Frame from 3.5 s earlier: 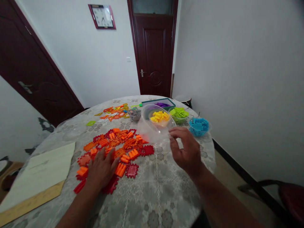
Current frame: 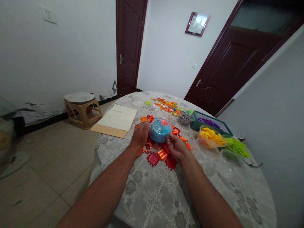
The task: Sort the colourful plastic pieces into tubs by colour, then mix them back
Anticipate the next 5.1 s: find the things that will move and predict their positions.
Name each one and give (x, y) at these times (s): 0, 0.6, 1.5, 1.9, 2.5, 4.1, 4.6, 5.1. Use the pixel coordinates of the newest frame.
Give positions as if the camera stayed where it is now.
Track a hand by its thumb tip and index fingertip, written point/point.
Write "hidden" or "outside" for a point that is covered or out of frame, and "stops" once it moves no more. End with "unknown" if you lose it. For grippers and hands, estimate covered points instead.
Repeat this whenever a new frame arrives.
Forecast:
clear tub for blue pieces: hidden (210, 134) (213, 141) (216, 142) (212, 141) (282, 157) (274, 182) (263, 176)
pile of orange and red plastic pieces: (161, 147) (161, 147) (162, 144) (164, 143) (164, 141) (165, 138) (165, 140) (165, 143)
left hand: (146, 125)/(151, 123) (162, 140)/(164, 134) (179, 139)/(176, 128) (168, 148)/(166, 134) (164, 154)/(164, 143) (165, 147)/(165, 138) unknown

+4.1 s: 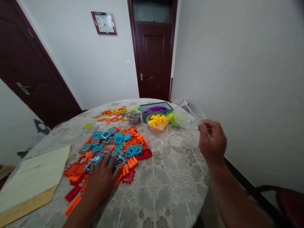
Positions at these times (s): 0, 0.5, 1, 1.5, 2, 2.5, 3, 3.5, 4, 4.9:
clear tub for blue pieces: (189, 115) (202, 129) (196, 130) (202, 130) stops
clear tub for yellow pieces: (158, 123) (158, 123) (158, 123) (155, 124) (155, 125) (154, 124) (114, 138) (83, 159) (98, 134) (167, 118)
bunch of yellow plastic pieces: (158, 120) (158, 120) (158, 120) (155, 121) (155, 123) (154, 121) (114, 134) (83, 162) (97, 163) (107, 149)
pile of orange and red plastic pieces: (108, 161) (106, 166) (103, 170) stops
right hand: (202, 127)/(201, 124) (206, 134)/(205, 132) (199, 131)/(197, 129) (165, 126)/(163, 125) (164, 126)/(165, 127) (164, 124)/(164, 124) (132, 136)/(134, 137) (95, 162)/(102, 160) (115, 142)/(120, 141) (166, 137)/(169, 133)

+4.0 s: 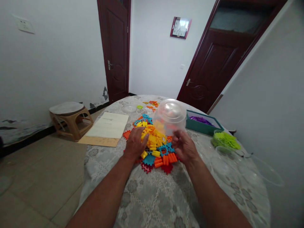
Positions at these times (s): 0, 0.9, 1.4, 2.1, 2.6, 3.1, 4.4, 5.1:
clear tub for yellow pieces: (170, 118) (238, 137) (238, 138) (254, 136) (217, 126) (202, 135) stops
bunch of blue plastic pieces: (157, 149) (157, 149) (162, 142) (156, 140) stops
bunch of yellow plastic pieces: (152, 139) (156, 132) (159, 131) (160, 133) (156, 134) stops
left hand: (146, 135)/(146, 129) (163, 137)/(158, 129) (175, 138)/(169, 129) (161, 142)/(159, 133) (189, 162)/(193, 151) (184, 164)/(190, 154) (184, 164)/(190, 159) (183, 163)/(188, 159)
right hand: (177, 131)/(177, 132) (226, 153)/(225, 151) (226, 154)/(225, 151) (243, 151)/(244, 151) (225, 137)/(222, 137) (210, 137)/(209, 141) (233, 148)/(231, 147) (231, 149)/(230, 148)

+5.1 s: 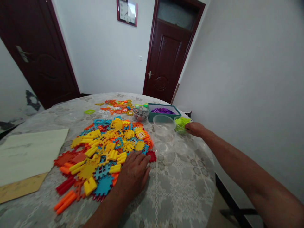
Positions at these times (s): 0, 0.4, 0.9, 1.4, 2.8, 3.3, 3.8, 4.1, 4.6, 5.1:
clear tub for green pieces: (182, 125) (187, 123) (170, 117) (89, 151) (190, 119) (185, 127) stops
bunch of lime green plastic pieces: (182, 124) (187, 121) (172, 114) (78, 159) (117, 141) (115, 139) (115, 141) (118, 142) (112, 143) (117, 139)
left hand: (147, 168)/(151, 160) (147, 168)/(152, 160) (118, 144)/(119, 136) (60, 144)/(80, 139) (117, 147)/(114, 139) (119, 144)/(114, 135) (120, 143)/(115, 134) (124, 138)/(118, 132) (133, 131)/(126, 127) (127, 151)/(124, 141)
right hand: (188, 132)/(188, 131) (191, 127)/(192, 127) (183, 125)/(184, 126) (113, 148)/(119, 149) (194, 126)/(194, 127) (190, 130)/(190, 131) (194, 128)/(190, 126) (146, 179)/(137, 180) (129, 197)/(121, 196) (131, 197)/(122, 193)

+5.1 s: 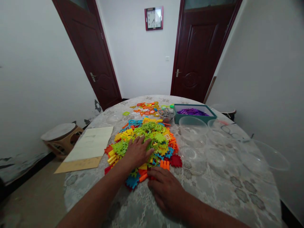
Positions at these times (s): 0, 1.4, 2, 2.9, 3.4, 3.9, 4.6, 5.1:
bunch of lime green plastic pieces: (144, 137) (146, 140) (138, 139) (139, 138) (136, 138) (134, 142) stops
left hand: (153, 149)/(151, 140) (138, 134)/(131, 132) (163, 145)/(163, 135) (136, 162)/(136, 152) (143, 154)/(137, 158) (149, 156)/(151, 157) (154, 168)/(153, 168) (143, 155)/(146, 149)
right hand: (155, 193)/(148, 187) (157, 187)/(149, 182) (157, 187)/(149, 182) (159, 181)/(153, 178) (183, 159)/(176, 153) (196, 119)/(192, 116) (164, 120)/(168, 119) (169, 116)/(169, 115)

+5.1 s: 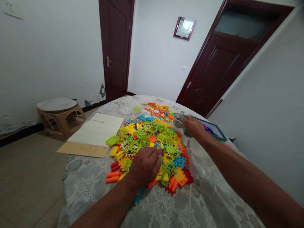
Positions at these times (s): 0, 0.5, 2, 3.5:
clear tub for grey pieces: (180, 120) (152, 139) (174, 120) (182, 119)
teal rectangular box: (209, 131) (209, 131) (209, 131) (201, 128)
bunch of grey plastic pieces: (180, 120) (152, 138) (152, 145) (152, 144)
bunch of purple plastic pieces: (210, 130) (210, 130) (210, 130) (201, 126)
left hand: (160, 158)/(163, 153) (132, 137)/(131, 125) (140, 151)/(148, 144) (141, 151)/(148, 144)
right hand: (186, 125)/(184, 124) (166, 138)/(167, 139) (181, 123)/(180, 123) (212, 135)/(211, 135)

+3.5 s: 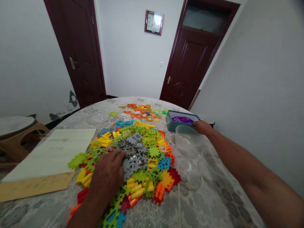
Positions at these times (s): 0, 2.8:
left hand: (119, 166)/(127, 155) (113, 169)/(103, 155)

